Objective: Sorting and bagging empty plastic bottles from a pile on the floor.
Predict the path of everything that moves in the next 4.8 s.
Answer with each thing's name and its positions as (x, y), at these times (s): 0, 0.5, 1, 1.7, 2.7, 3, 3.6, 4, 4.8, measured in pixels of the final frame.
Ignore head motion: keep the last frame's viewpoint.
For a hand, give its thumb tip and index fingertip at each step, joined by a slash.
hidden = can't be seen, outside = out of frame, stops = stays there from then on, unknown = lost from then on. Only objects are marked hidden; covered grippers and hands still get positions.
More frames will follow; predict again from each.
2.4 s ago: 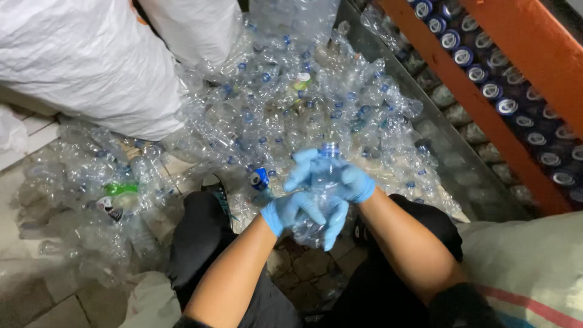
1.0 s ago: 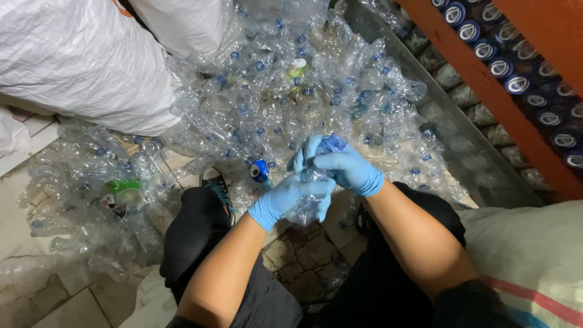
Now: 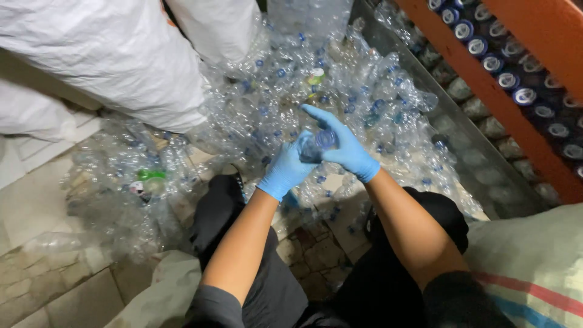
clear plastic bottle with blue neck ring: (312, 149) (175, 197) outside hidden hidden hidden hidden hidden hidden
clear plastic bottle with blue neck ring: hidden hidden hidden hidden hidden hidden (292, 130) (297, 149) (317, 149)
left hand: (324, 159)/(316, 146) (199, 198)/(170, 191) outside (193, 317)/(164, 269) (312, 167)/(306, 149) (311, 161)/(305, 151) (312, 113)/(295, 119) (296, 169)/(330, 163) (333, 182)/(316, 145)
right hand: (320, 160)/(306, 106) (313, 154)/(308, 142) (333, 190)/(332, 180) (327, 193)/(327, 181) (306, 151)/(315, 132) (316, 149)/(319, 143) (296, 144)/(300, 112) (312, 147)/(323, 109) (311, 132)/(312, 127)

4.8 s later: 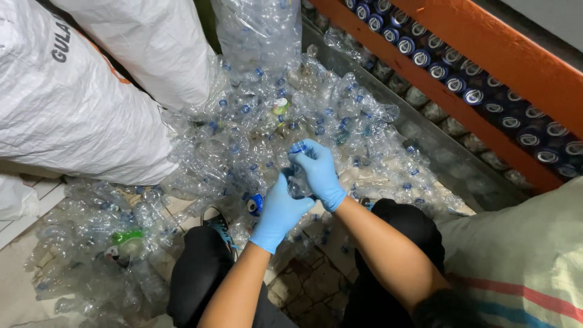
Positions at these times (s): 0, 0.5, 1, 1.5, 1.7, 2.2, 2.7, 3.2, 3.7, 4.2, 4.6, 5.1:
clear plastic bottle with blue neck ring: (298, 173) (291, 180) (307, 202) (292, 178) (293, 183) (304, 213) (303, 176) (301, 175) (249, 241) outside outside hidden
left hand: (320, 204)/(296, 169) (311, 200)/(302, 191) (308, 219)/(319, 217) (328, 188)/(322, 182) (316, 185)/(322, 193) (296, 202)/(322, 223) (327, 194)/(326, 186) (316, 186)/(315, 183) (271, 265)/(248, 250) outside outside outside
right hand: (288, 158)/(289, 152) (292, 142)/(277, 143) (329, 129)/(314, 171) (282, 145)/(286, 161) (276, 149)/(273, 162) (313, 173)/(295, 180) (295, 132)/(291, 155) (283, 142)/(286, 157) (301, 124)/(284, 133) (300, 160)/(297, 165) (299, 168)/(296, 173) (299, 177)/(296, 180)

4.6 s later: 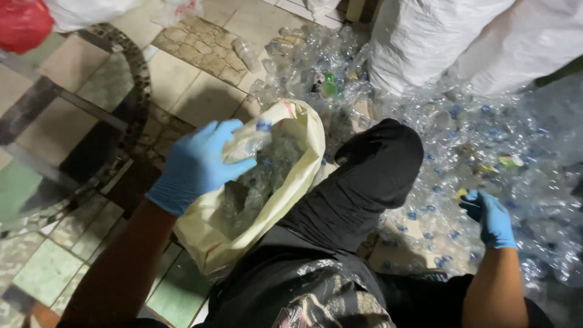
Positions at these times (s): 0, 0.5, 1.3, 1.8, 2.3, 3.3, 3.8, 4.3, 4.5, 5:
clear plastic bottle with blue neck ring: hidden hidden hidden hidden (520, 183) (503, 142) (485, 154) (487, 149) (492, 143) (507, 158)
left hand: (249, 157)/(238, 126) (360, 140)/(368, 125) (522, 155)/(513, 149) (522, 156)/(516, 148) (505, 181)/(563, 159) (527, 116)/(528, 125) (514, 121)/(509, 124) (502, 114)/(498, 121) (505, 115)/(504, 121) (541, 145)/(526, 148)
right hand: (484, 192)/(472, 192) (478, 197)/(466, 196) (443, 206)/(452, 209) (446, 187)/(452, 195) (537, 163)/(518, 166) (477, 177)/(489, 164) (460, 184)/(455, 171) (475, 161)/(499, 148) (497, 170)/(500, 151) (479, 187)/(483, 181)

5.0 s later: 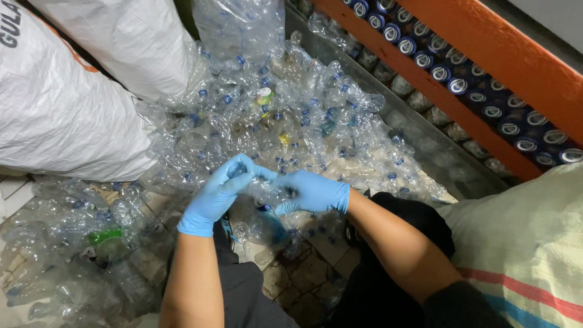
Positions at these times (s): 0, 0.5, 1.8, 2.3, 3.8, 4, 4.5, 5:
clear plastic bottle with blue neck ring: (258, 187) (255, 179) (252, 183) (245, 179) hidden hidden hidden hidden
left hand: (251, 174)/(251, 178) (255, 159)/(250, 160) (254, 163)/(252, 166) (258, 170)/(253, 167) outside outside (257, 194)/(252, 192) (267, 162)/(257, 136)
right hand: (278, 219)/(277, 197) (267, 195)/(274, 180) (260, 207)/(257, 191) (267, 184)/(269, 170) (306, 205)/(309, 193) (303, 206)/(305, 195) (298, 207)/(302, 197) (293, 213)/(297, 208)

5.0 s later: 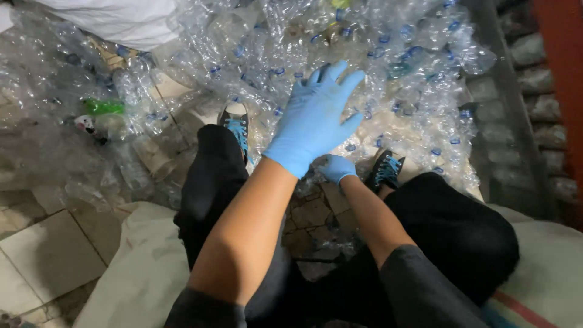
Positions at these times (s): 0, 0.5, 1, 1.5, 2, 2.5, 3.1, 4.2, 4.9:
crumpled clear plastic bottle: hidden hidden (377, 129) (340, 91) (352, 146) (324, 109) (316, 141) outside hidden
left hand: (353, 114)/(356, 71) (342, 113)/(341, 80) (403, 140)/(407, 105) (333, 52)/(345, 58) (348, 80)/(359, 103) (305, 56)/(318, 77) (286, 101)/(301, 104) outside (269, 301)/(270, 279)
right hand: (318, 168)/(322, 162) (321, 123)/(320, 121) (355, 133)/(363, 104) (358, 132)/(368, 103) (371, 139)/(342, 162) (332, 146)/(333, 125) (333, 175)/(337, 126) (349, 162)/(351, 146) (332, 167)/(338, 155)

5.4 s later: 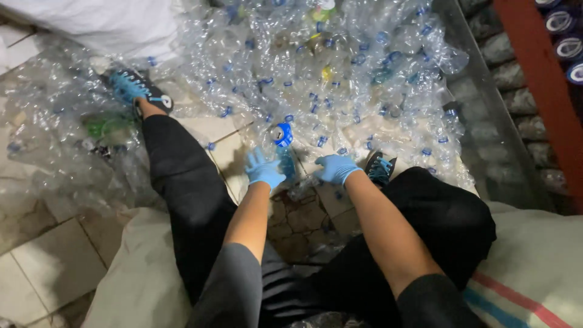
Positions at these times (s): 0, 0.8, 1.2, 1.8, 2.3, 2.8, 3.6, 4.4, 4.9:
crumpled clear plastic bottle: hidden (312, 155) (308, 192) (312, 235) (313, 199) (316, 246) (322, 244) outside hidden
left hand: (287, 176)/(278, 160) (314, 204)/(311, 196) (326, 246)/(276, 192) (292, 220)/(306, 252) (304, 211)/(295, 181) (318, 278)/(326, 266) (315, 309)/(307, 252) outside outside
right hand: (315, 171)/(317, 163) (328, 131)/(314, 112) (306, 175)/(305, 147) (322, 228)/(304, 195) (317, 186)/(309, 180) (344, 213)/(301, 200) (371, 219)/(303, 186) (308, 190)/(292, 186) (277, 215)/(266, 197)

